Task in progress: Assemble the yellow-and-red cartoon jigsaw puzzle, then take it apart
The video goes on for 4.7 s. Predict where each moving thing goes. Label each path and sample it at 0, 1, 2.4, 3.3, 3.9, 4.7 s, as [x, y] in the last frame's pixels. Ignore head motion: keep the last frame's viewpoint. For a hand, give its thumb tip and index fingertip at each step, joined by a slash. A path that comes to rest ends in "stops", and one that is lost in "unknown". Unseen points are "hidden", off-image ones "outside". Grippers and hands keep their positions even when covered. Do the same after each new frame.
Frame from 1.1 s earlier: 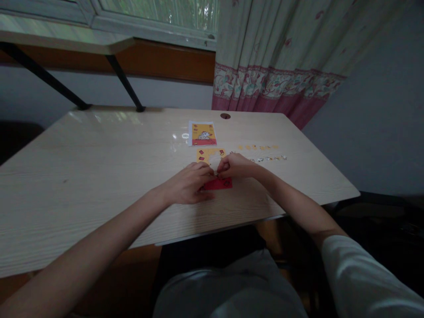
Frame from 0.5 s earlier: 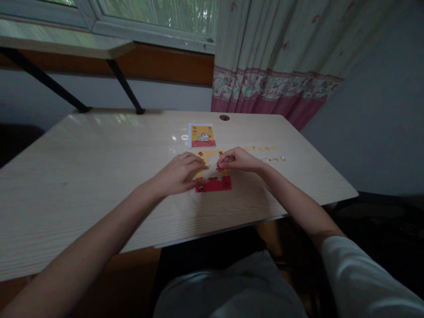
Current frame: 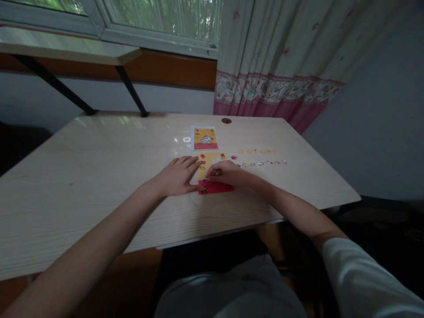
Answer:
mostly red jigsaw piece: [234, 157] hidden [233, 157] [232, 157] [233, 151] [222, 172]
right hand: [207, 181]/[206, 179] [230, 167]/[230, 168] [232, 159]/[235, 157] [232, 157]/[235, 156] [236, 152]/[238, 146] [222, 176]/[220, 176]

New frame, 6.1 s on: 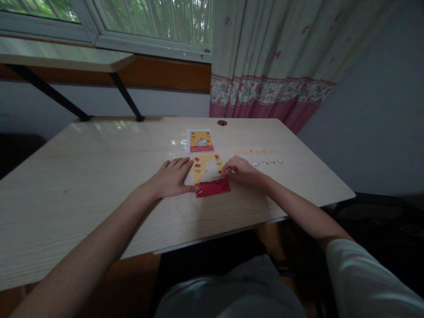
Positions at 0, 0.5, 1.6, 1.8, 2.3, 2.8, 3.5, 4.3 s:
white jigsaw piece with black curve: [233, 168] [233, 168] [233, 168] [233, 168] [233, 168] [234, 168] [213, 169] [209, 169]
right hand: [222, 176]/[223, 175] [233, 164]/[232, 163] [251, 156]/[251, 159] [238, 166]/[237, 164] [234, 172]/[234, 167] [234, 170]/[235, 168] [214, 169]/[211, 165] [212, 172]/[211, 170]

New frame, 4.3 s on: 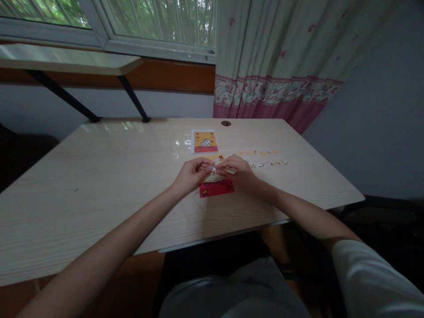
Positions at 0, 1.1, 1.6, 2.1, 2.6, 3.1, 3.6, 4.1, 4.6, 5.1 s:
white jigsaw piece with black curve: [214, 170] [216, 178] [216, 172] [215, 168] [215, 171] [219, 164] [241, 158] [238, 163] stops
left hand: [214, 169]/[214, 166] [203, 170]/[205, 170] [208, 174]/[210, 175] [212, 169]/[212, 172] [212, 171]/[211, 174] [207, 166]/[208, 169] [203, 168]/[204, 169] stops
right hand: [217, 172]/[215, 170] [220, 178]/[220, 179] [219, 173]/[220, 173] [217, 172]/[219, 172] [217, 176]/[216, 170] [221, 168]/[221, 163] [242, 159]/[240, 158] [236, 164]/[236, 164] [257, 165]/[256, 163] [257, 169]/[255, 166]

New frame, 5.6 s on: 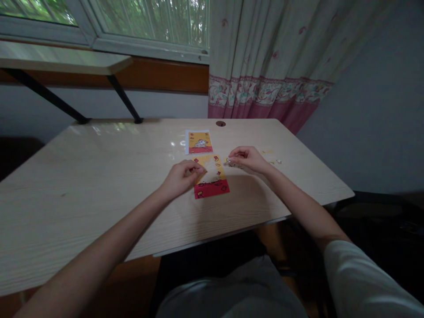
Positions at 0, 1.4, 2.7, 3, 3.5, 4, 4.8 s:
white jigsaw piece with dark markings: [229, 162] [213, 166] [216, 177] [216, 177] [216, 177] [216, 177] [205, 181]
left hand: [201, 170]/[203, 172] [209, 172]/[208, 166] [202, 179]/[213, 179] [202, 179]/[213, 178] [202, 177]/[210, 176] [197, 182]/[198, 167] [196, 181]/[199, 168]
right hand: [229, 161]/[229, 160] [216, 166]/[217, 169] [221, 176]/[222, 177] [221, 175]/[222, 177] [221, 178]/[219, 176] [220, 179]/[219, 179] [205, 180]/[204, 180]

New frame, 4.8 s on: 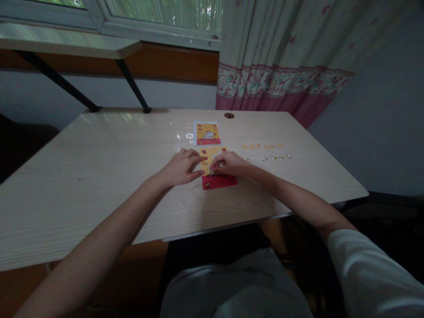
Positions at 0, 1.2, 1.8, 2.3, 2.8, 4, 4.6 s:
left hand: [203, 172]/[206, 160] [208, 169]/[201, 156] [204, 163]/[197, 157] stops
right hand: [212, 172]/[211, 172] [276, 148]/[277, 149] [280, 161]/[281, 157] [280, 162]/[282, 159] [260, 158]/[256, 157] [254, 163]/[249, 163] [255, 166]/[252, 165]

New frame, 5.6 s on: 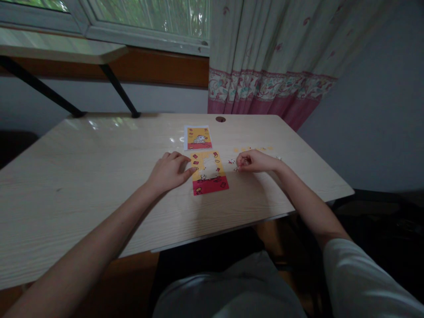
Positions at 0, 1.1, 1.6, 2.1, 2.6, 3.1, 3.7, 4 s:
white jigsaw piece with black lines: [236, 168] [208, 173] [207, 172] [209, 173] stops
right hand: [240, 170]/[241, 168] [210, 171]/[207, 173] [208, 172]/[206, 173] [209, 172]/[209, 173] [209, 177]/[210, 178] [241, 156]/[239, 155] [274, 165]/[274, 163] [276, 165]/[276, 164]

